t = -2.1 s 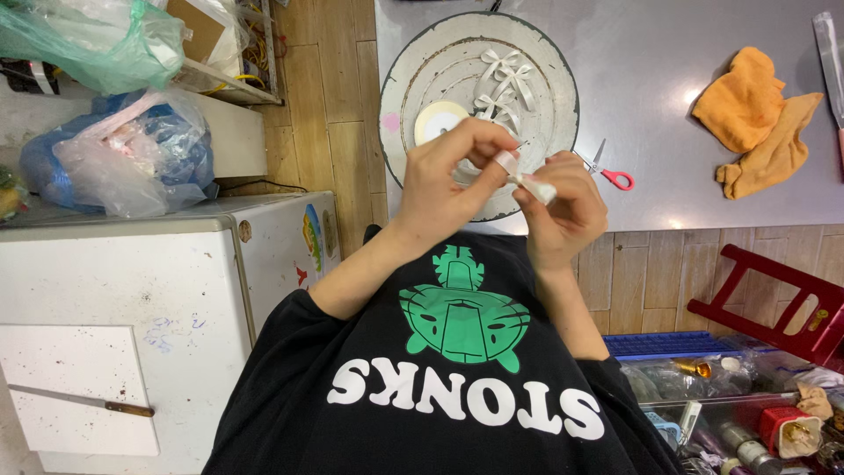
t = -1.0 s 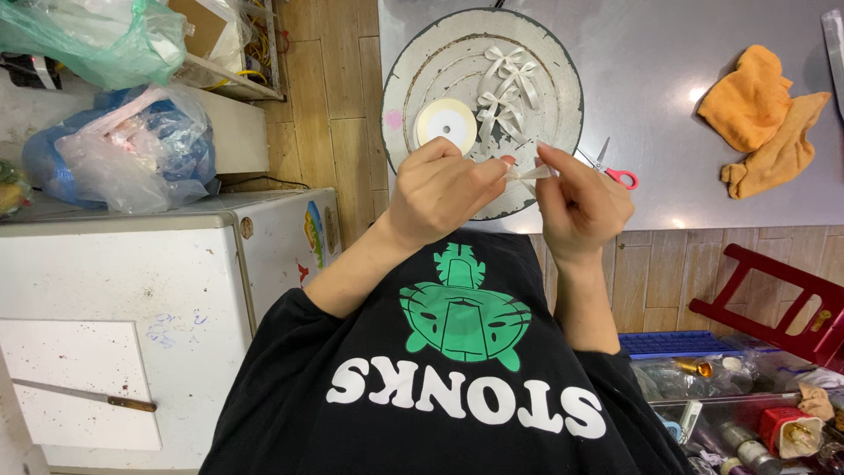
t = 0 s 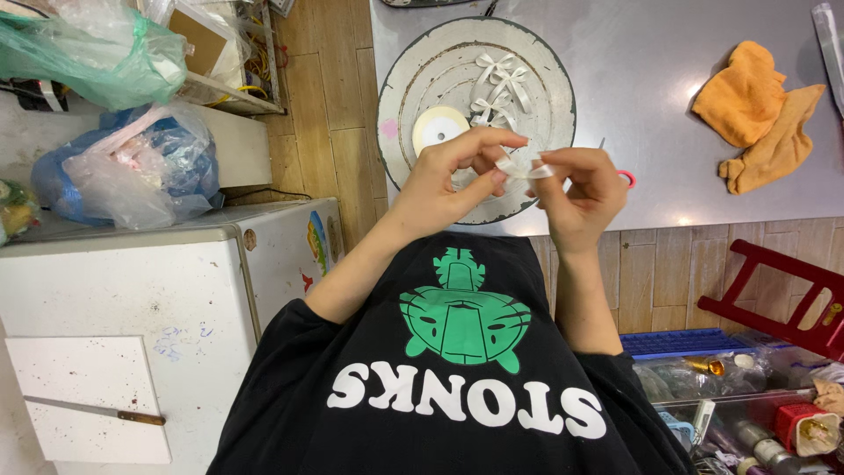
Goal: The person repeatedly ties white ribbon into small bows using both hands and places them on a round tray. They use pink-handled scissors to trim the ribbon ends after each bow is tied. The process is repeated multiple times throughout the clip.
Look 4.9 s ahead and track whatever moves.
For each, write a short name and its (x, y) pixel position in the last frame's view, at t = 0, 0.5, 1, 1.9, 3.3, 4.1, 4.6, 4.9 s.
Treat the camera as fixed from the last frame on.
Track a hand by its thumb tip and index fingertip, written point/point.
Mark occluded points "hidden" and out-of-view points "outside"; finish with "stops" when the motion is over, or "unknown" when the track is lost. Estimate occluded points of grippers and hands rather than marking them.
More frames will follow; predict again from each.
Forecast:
white ribbon bow: (522, 172) (517, 168) (512, 175) (506, 183) (521, 181) (516, 188) (517, 168) (515, 157)
left hand: (499, 176)/(517, 146) (505, 165)/(508, 148) (493, 171)/(473, 180) (483, 177)/(466, 182) (500, 178)/(487, 134) (509, 191)/(505, 141) (527, 200)/(511, 140) (509, 188)/(492, 146)
right hand: (541, 163)/(552, 157) (536, 160)/(544, 154) (523, 166)/(551, 174) (520, 175)/(547, 205) (527, 210)/(517, 186) (522, 207)/(529, 194) (529, 163)/(537, 166) (570, 155)/(567, 130)

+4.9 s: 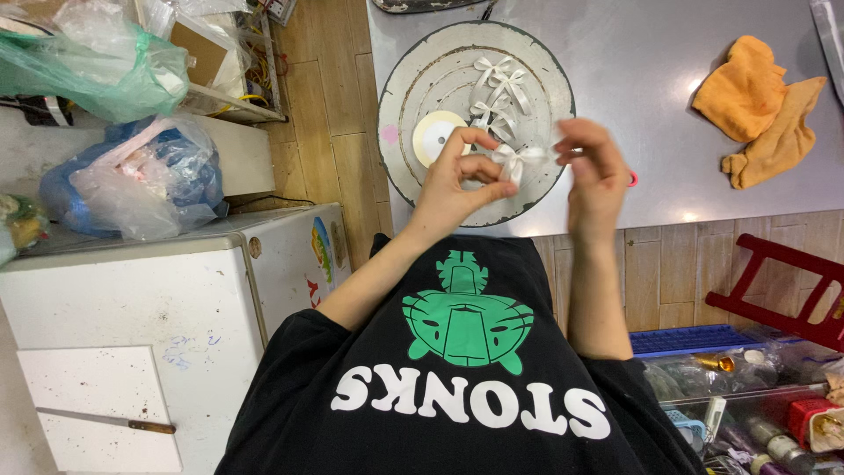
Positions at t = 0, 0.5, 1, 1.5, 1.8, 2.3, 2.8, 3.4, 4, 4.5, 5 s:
white ribbon bow: (516, 158) (477, 136) (477, 142) (474, 133) (478, 130) (486, 137) (481, 115) (487, 106) hidden hidden hidden
pink-handled scissors: (629, 178) (629, 178) (592, 156) (603, 173) (535, 206) (505, 191) (558, 186) (594, 166) stops
white ribbon bow: hidden hidden hidden hidden hidden hidden hidden hidden (520, 167) (511, 200) (544, 163)
left hand: (510, 189)/(492, 148) (481, 151)/(480, 137) (478, 172)/(489, 132) (480, 168)/(491, 116) (494, 161)/(505, 108) (495, 172)/(510, 119) (491, 161)/(506, 113) (467, 164)/(455, 131) (476, 179)/(470, 124) (484, 194)/(495, 142) (498, 166)/(496, 130)
right hand: (570, 155)/(567, 130) (565, 184)/(608, 169) (568, 178)/(606, 119) (589, 169)/(602, 149) (522, 214)/(517, 191) (497, 211)/(488, 192) (528, 197)/(533, 169) (572, 176)/(615, 143) (565, 153)/(566, 153) (511, 189)/(508, 159) (608, 156)/(580, 166)

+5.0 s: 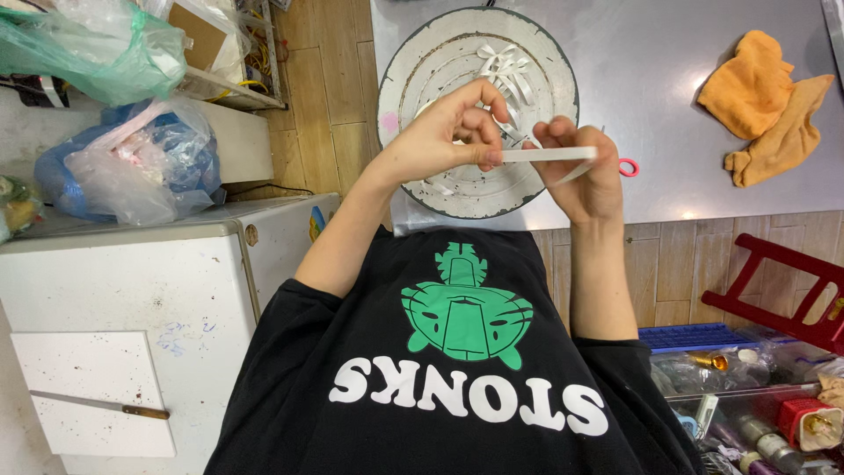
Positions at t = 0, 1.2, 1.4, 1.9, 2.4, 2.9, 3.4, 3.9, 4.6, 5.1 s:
white ribbon bow: (546, 156) (527, 149) (529, 149) (528, 149) (522, 170) stops
left hand: (499, 158)/(499, 121) (510, 162)/(516, 150) (510, 162)/(515, 152) (512, 168)/(521, 149) (512, 183)/(523, 167) (516, 181)/(527, 163) (519, 177)/(529, 146) (515, 178)/(516, 149) (520, 172)/(519, 165) (517, 169)/(517, 162)
right hand: (611, 150)/(582, 160) (544, 152)/(540, 144) (547, 154)/(540, 150) (536, 159)/(541, 148) (530, 159)/(523, 157) (540, 168)/(523, 164) (542, 167)/(528, 164) (529, 183)/(536, 163) (528, 173)/(543, 171) (530, 174)/(547, 177)

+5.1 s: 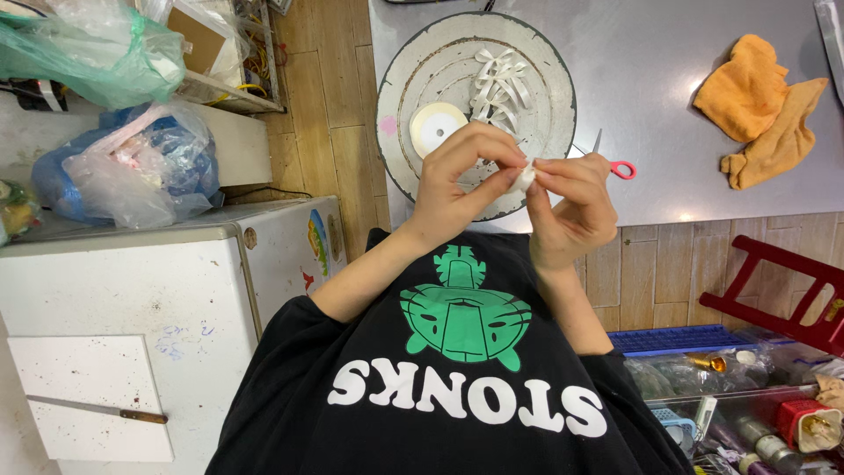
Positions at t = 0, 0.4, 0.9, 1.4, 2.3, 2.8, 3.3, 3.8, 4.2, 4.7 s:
white ribbon bow: (526, 175) (525, 160) (526, 167) (509, 153) (531, 155) (543, 154) (519, 164) (505, 165) (487, 161) (491, 169)
left hand: (515, 172)/(515, 165) (491, 140)/(488, 126) (519, 187)/(506, 133) (502, 166)/(483, 120) (508, 172)/(498, 141) (498, 185)/(522, 134) (504, 157)/(515, 148) (487, 154)/(491, 142) (477, 157)/(480, 145) (477, 163)/(480, 159)
right hand: (527, 177)/(544, 180) (558, 165)/(570, 164) (576, 155)/(589, 156) (505, 177)/(517, 155) (522, 161)/(527, 150) (551, 155)/(553, 153) (521, 168)/(528, 161) (523, 177)/(528, 153) (507, 179)/(496, 161) (499, 167)/(497, 150)

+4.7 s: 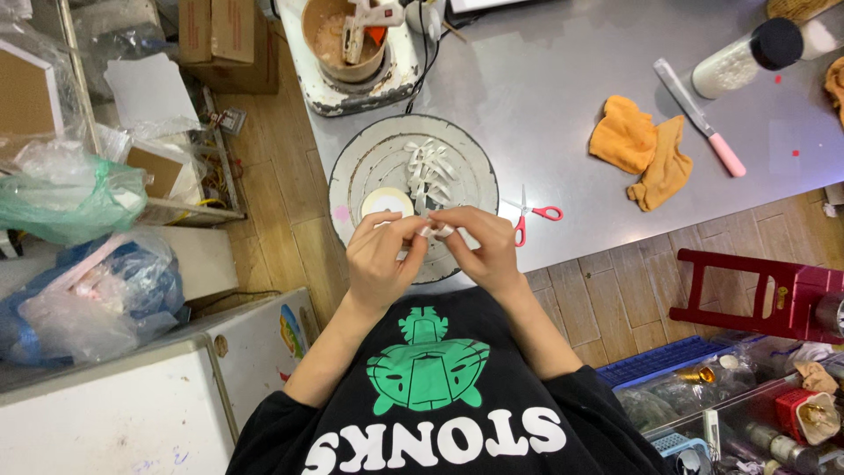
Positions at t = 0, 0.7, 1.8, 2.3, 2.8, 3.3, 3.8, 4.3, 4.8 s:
white ribbon bow: (435, 231) (454, 232) (460, 225) (460, 228) (465, 221) (459, 224) (456, 225) stops
left hand: (422, 228)/(422, 224) (438, 235)/(438, 225) (438, 233)/(413, 211) (442, 243)/(449, 213) (447, 230)/(456, 210) (435, 220)/(422, 222) (437, 225)/(434, 221) (437, 228)/(427, 231) (427, 226)/(411, 214)
right hand: (442, 228)/(437, 214) (457, 217)/(450, 217) (484, 216)/(496, 211) (476, 211)/(481, 206) (472, 212)/(482, 209) (486, 219)/(493, 216) (465, 209)/(469, 205) (470, 214)/(484, 220) (471, 213)/(486, 209)

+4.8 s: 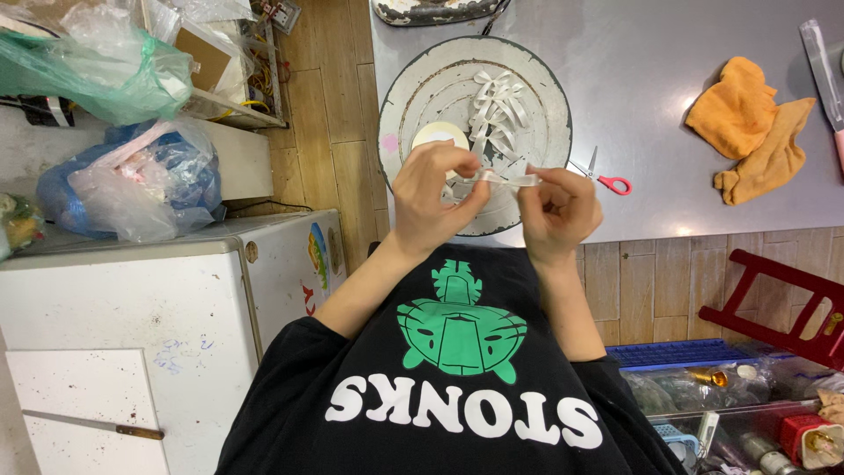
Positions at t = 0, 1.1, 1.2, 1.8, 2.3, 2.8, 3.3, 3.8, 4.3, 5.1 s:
white ribbon bow: (506, 181) (507, 176) (511, 176) (513, 180) (523, 187) (512, 187) (516, 206) (543, 157) (496, 169) (485, 159)
left hand: (481, 178)/(469, 162) (487, 181)/(497, 165) (489, 174)/(494, 162) (492, 173)/(469, 168) (509, 204)/(490, 165) (493, 181)/(472, 148) (500, 187)/(489, 150) (512, 199)/(505, 158) (488, 191)/(479, 171) (485, 182)/(499, 154)
right hand: (531, 173)/(550, 171) (516, 167)/(523, 160) (516, 165)/(523, 159) (533, 168)/(560, 196) (541, 172)/(566, 210) (530, 191)/(557, 173) (533, 204)/(523, 190) (543, 167)/(543, 167) (582, 146)/(616, 123) (574, 200)/(601, 171)

